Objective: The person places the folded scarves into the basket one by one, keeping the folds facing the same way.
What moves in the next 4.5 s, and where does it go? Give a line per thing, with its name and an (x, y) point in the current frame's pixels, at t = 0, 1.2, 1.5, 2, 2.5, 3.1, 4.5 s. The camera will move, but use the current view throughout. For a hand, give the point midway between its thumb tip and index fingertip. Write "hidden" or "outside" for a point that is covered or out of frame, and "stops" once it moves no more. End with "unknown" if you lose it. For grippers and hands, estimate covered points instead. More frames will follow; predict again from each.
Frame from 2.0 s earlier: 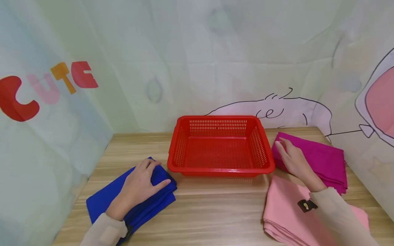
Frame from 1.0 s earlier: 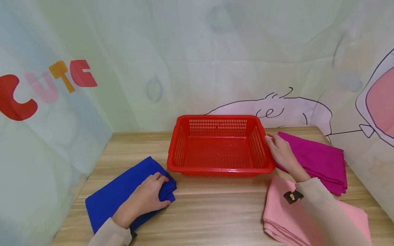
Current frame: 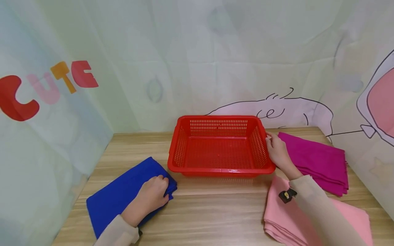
left hand: (160, 190) (159, 189) (158, 190) (159, 188) (160, 190) (160, 192) (161, 200)

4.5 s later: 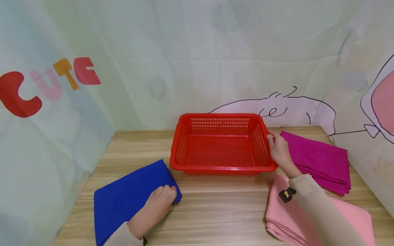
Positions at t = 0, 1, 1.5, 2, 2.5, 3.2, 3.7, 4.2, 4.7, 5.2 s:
folded blue scarf: (135, 197) (137, 201) (138, 202) (140, 205) (141, 207) (143, 209) (145, 211) (149, 212) (153, 212) (156, 213)
left hand: (163, 197) (165, 201) (164, 204) (164, 206) (166, 210) (167, 216) (171, 221) (178, 226) (183, 228) (185, 228)

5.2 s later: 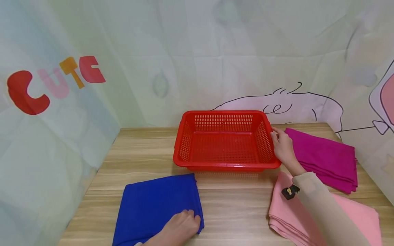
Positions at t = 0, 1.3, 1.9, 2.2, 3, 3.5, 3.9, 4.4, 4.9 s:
folded blue scarf: (160, 209) (168, 212) (172, 213) (174, 214) (179, 214) (181, 214) (183, 215) (186, 216) (189, 216)
left hand: (188, 223) (195, 225) (201, 229) (206, 233) (214, 242) (214, 241) (217, 243) (220, 244) outside

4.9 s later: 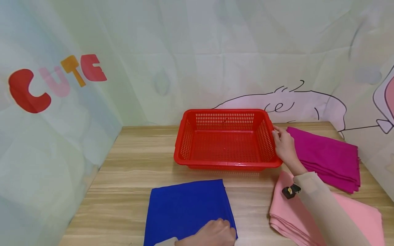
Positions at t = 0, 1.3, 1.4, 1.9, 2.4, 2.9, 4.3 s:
right hand: (265, 128) (265, 128) (265, 128) (265, 128) (265, 128) (272, 127) (263, 139)

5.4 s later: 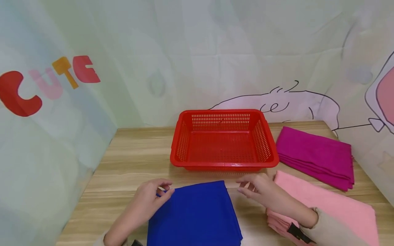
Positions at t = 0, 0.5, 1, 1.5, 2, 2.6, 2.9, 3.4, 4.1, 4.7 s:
left hand: (167, 186) (153, 186) (145, 189) (146, 193) (149, 202) (148, 205) stops
right hand: (229, 185) (223, 190) (219, 192) (217, 196) (217, 201) (220, 201) (220, 200) (218, 201) (216, 205) (214, 204)

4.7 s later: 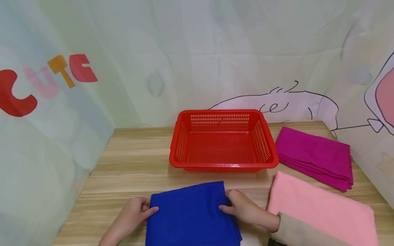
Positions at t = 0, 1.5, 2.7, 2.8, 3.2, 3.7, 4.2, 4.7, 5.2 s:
folded blue scarf: (190, 217) (191, 217) (192, 218) (192, 218) (193, 217) (194, 217) (195, 215) (196, 215) (198, 213)
left hand: (147, 207) (148, 212) (149, 210) (149, 210) (150, 210) (151, 209) (152, 207) (153, 207) (154, 203)
right hand: (214, 205) (212, 206) (213, 208) (213, 207) (214, 207) (215, 206) (218, 205) (220, 204) (222, 202)

